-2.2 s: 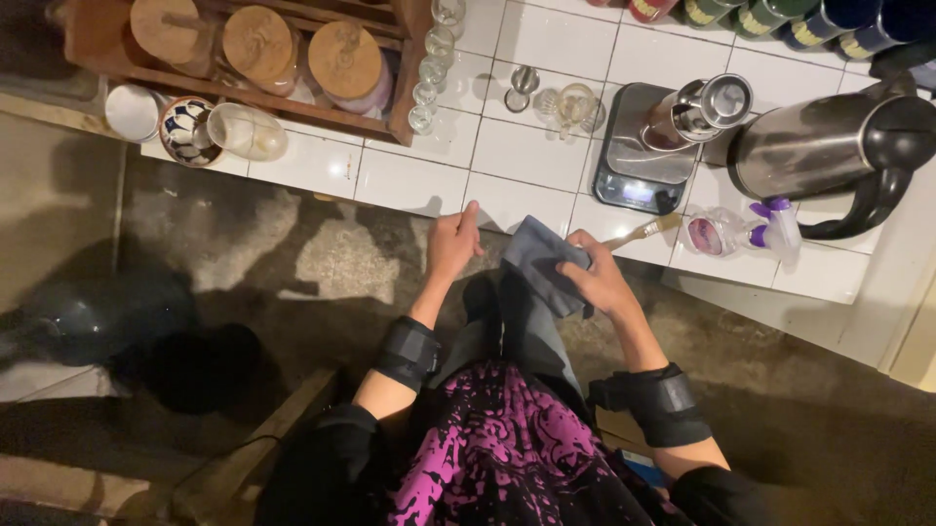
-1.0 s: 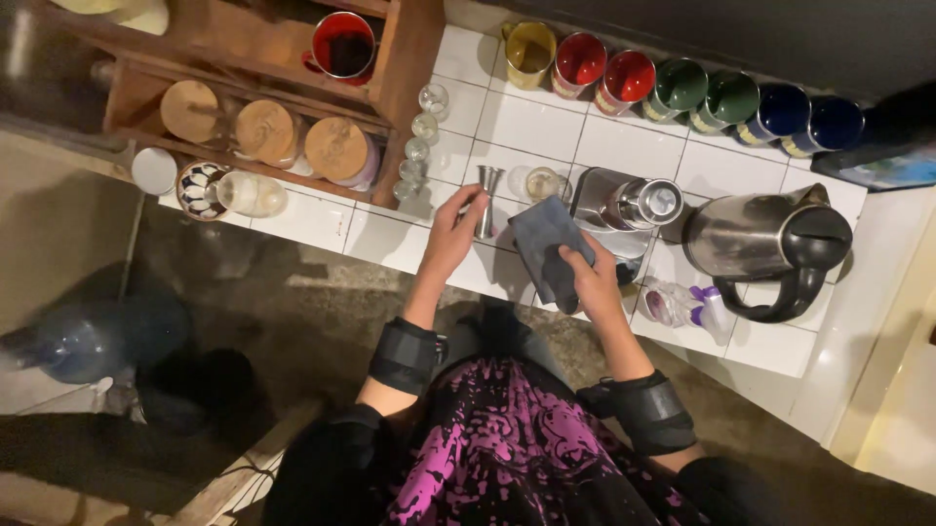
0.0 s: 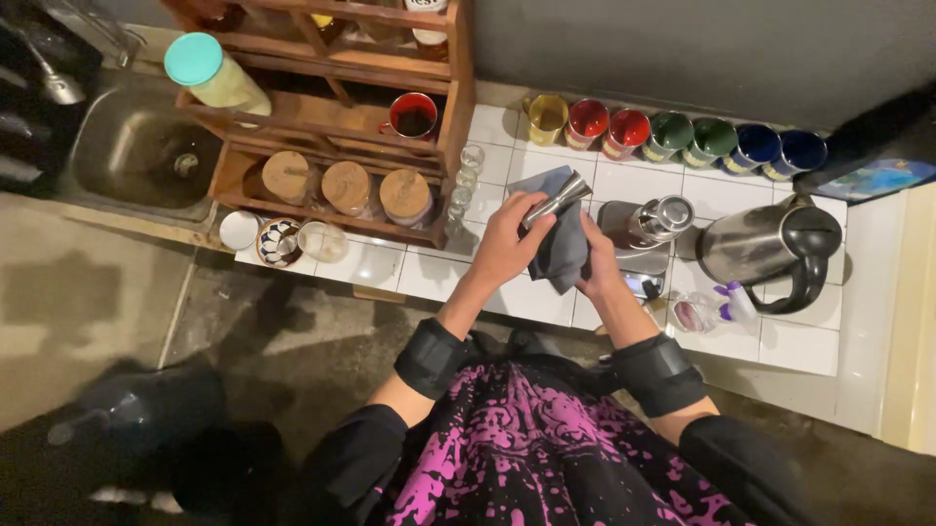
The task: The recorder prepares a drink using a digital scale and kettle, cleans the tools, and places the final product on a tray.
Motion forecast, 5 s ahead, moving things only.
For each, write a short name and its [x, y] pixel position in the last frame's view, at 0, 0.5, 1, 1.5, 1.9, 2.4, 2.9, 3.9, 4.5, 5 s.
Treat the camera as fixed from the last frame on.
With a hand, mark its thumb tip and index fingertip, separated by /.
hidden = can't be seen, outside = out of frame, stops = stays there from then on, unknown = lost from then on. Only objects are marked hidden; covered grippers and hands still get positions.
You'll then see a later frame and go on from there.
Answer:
grey cleaning cloth: [560, 237] [557, 230] [605, 235] [566, 297] [552, 267] [566, 276] [586, 275] [585, 276] [577, 278] [556, 248]
steel jigger: [556, 202] [557, 196] [533, 233] [544, 268] [538, 227] hidden hidden hidden hidden hidden
left hand: [550, 218]/[546, 197] [551, 215]/[543, 197] [526, 205]/[518, 216] [555, 234]/[551, 235] [546, 205]/[536, 211] [553, 207]/[543, 216] [570, 212]/[561, 217] [571, 217]/[565, 219] [564, 199]/[554, 210] [558, 186]/[546, 198]
right hand: [586, 212]/[559, 209] [577, 202]/[562, 197] [622, 191]/[573, 191] [564, 270]/[522, 275] [519, 253]/[548, 238] [532, 261]/[548, 246] [551, 265]/[549, 254] [557, 272]/[554, 272] [537, 261]/[552, 230] [533, 237]/[554, 222]

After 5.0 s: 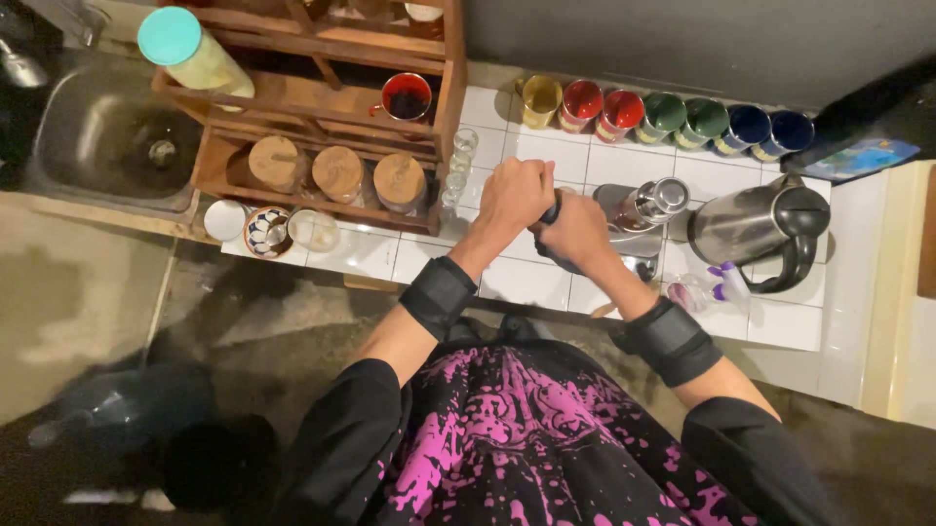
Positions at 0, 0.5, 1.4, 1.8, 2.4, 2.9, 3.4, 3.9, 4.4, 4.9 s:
grey cleaning cloth: [553, 234] [580, 232] [574, 234] [586, 250] [593, 250] [587, 257] [593, 275] [544, 230] [585, 269] [544, 224]
steel jigger: hidden [519, 181] [575, 176] [562, 205] [551, 211] [549, 221] [558, 227] hidden hidden hidden
left hand: [557, 170]/[544, 183] [517, 154]/[497, 173] [565, 194]/[561, 183] [553, 212]/[536, 185] [556, 223]/[551, 201] [562, 209]/[550, 208] [569, 223]/[562, 216] [537, 194]/[523, 202] [567, 204]/[556, 211] [535, 189]/[522, 204]
right hand: [530, 223]/[551, 207] [577, 202]/[575, 198] [591, 194]/[568, 200] [573, 225]/[553, 224] [589, 214]/[564, 200] [600, 222]/[574, 221] [570, 259]/[556, 256] [534, 242]/[548, 218] [555, 252]/[550, 228] [541, 236]/[548, 210]

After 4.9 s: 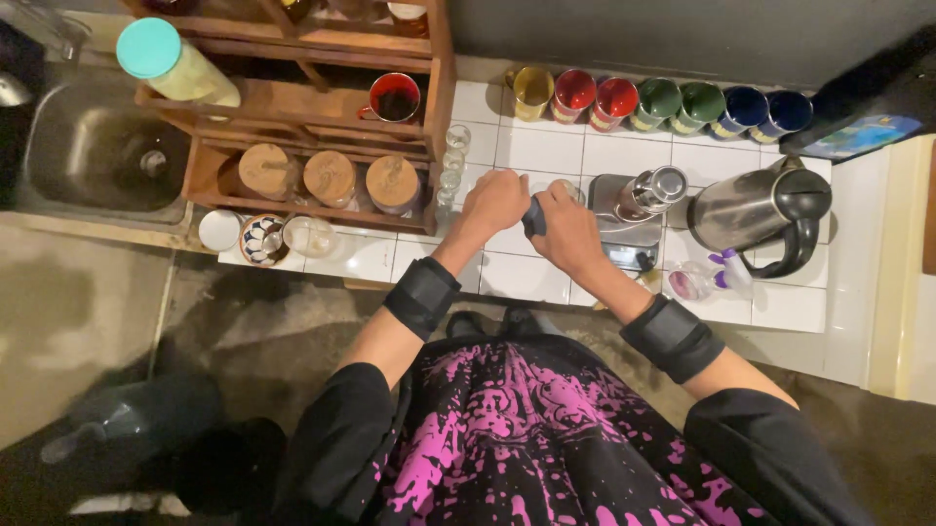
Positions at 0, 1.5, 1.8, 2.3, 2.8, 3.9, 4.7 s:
grey cleaning cloth: [535, 219] [573, 265] [543, 233] [558, 241] [534, 231] [461, 269] [469, 271]
steel jigger: hidden [534, 239] [521, 230] [520, 225] [468, 239] [356, 263] [352, 246]
left hand: [524, 184]/[512, 199] [522, 242]/[522, 233] [511, 249]/[505, 244] [508, 226]/[514, 220] [471, 251]/[451, 241] [367, 261]/[348, 254] [362, 252]/[356, 252]
right hand: [533, 231]/[538, 205] [549, 265]/[555, 250] [541, 245]/[545, 226] [541, 214]/[544, 224] [539, 192]/[528, 203] [456, 239]/[454, 248] [465, 242]/[464, 252]

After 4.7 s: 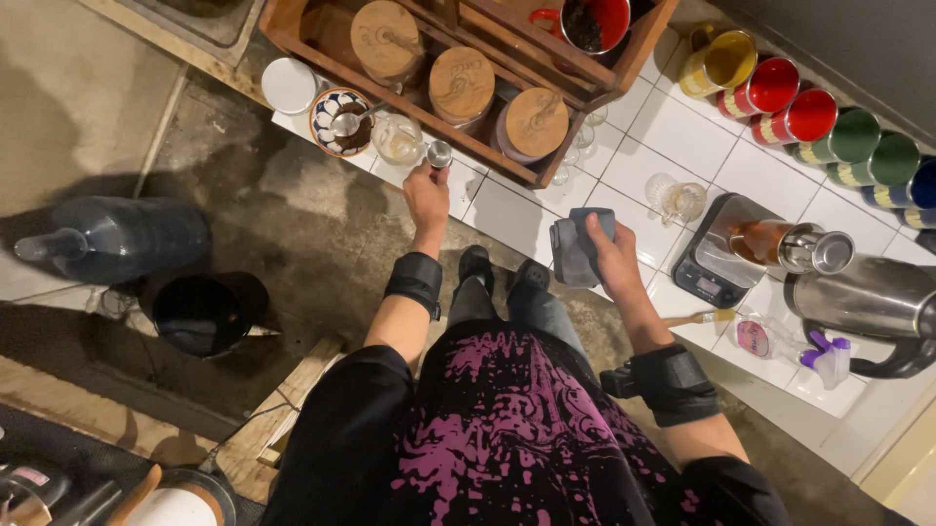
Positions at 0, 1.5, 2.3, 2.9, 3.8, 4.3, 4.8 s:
grey cleaning cloth: [579, 247] [661, 284] [765, 316] [788, 315] [806, 269] [708, 249] [707, 246]
steel jigger: [437, 158] [430, 132] stops
small glass cup with handle: [682, 202] [682, 202] [709, 194] [743, 219] [788, 231] [759, 204] [795, 207]
left hand: [448, 170]/[439, 167] [571, 239]/[560, 232] [699, 218]/[711, 168] [752, 241]/[752, 200] [795, 281]/[799, 205] [736, 232]/[743, 182] [731, 242]/[724, 189]
right hand: [592, 216]/[577, 221] [681, 259]/[664, 258] [775, 303]/[768, 291] [789, 307]/[799, 283] [821, 257]/[857, 218] [833, 247]/[804, 203] [798, 234]/[826, 203]

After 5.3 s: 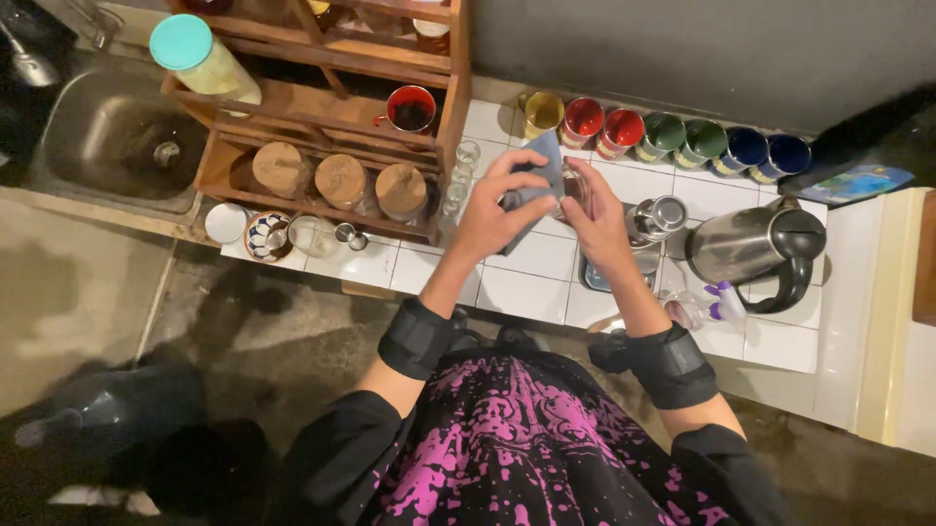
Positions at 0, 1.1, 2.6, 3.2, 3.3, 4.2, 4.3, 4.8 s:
grey cleaning cloth: [532, 183] [525, 197] [527, 208] [516, 208] [508, 200] [535, 195] [530, 185] [510, 193]
small glass cup with handle: [570, 187] [553, 182] [550, 188] [542, 199] [536, 188] [552, 154] [545, 170] [527, 189]
left hand: [545, 197]/[540, 183] [535, 173]/[536, 154] [531, 168]/[548, 167] [525, 170]/[531, 185] [516, 158]/[520, 179] [543, 167]/[525, 139] [523, 152]/[533, 142] [509, 153]/[530, 166]
right hand: [563, 199]/[572, 159] [554, 207]/[559, 156] [576, 194]/[582, 183] [562, 209]/[561, 219] [549, 211]/[552, 220] [556, 189]/[553, 205] [556, 198]/[548, 214] [552, 209]/[546, 227]

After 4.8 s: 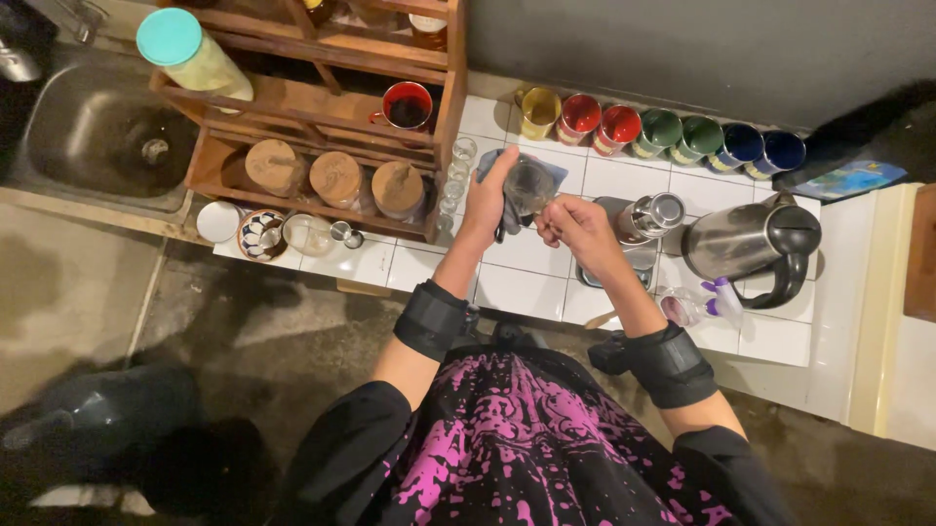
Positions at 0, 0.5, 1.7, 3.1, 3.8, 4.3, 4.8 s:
grey cleaning cloth: [512, 190] [528, 202] [532, 214] [515, 261] stops
small glass cup with handle: [529, 186] [547, 164] [543, 180] [565, 249] [460, 278] [401, 277] [375, 263]
left hand: [511, 149]/[532, 162] [517, 164]/[534, 163] [538, 187]/[528, 170] [533, 241]/[523, 236] [447, 268]/[457, 262] [400, 280]/[391, 274] [374, 269]/[368, 263]
right hand: [553, 206]/[547, 225] [557, 196]/[548, 203] [552, 214]/[546, 220] [575, 255]/[567, 276] [475, 280]/[477, 285] [417, 278]/[422, 288] [383, 275]/[392, 274]

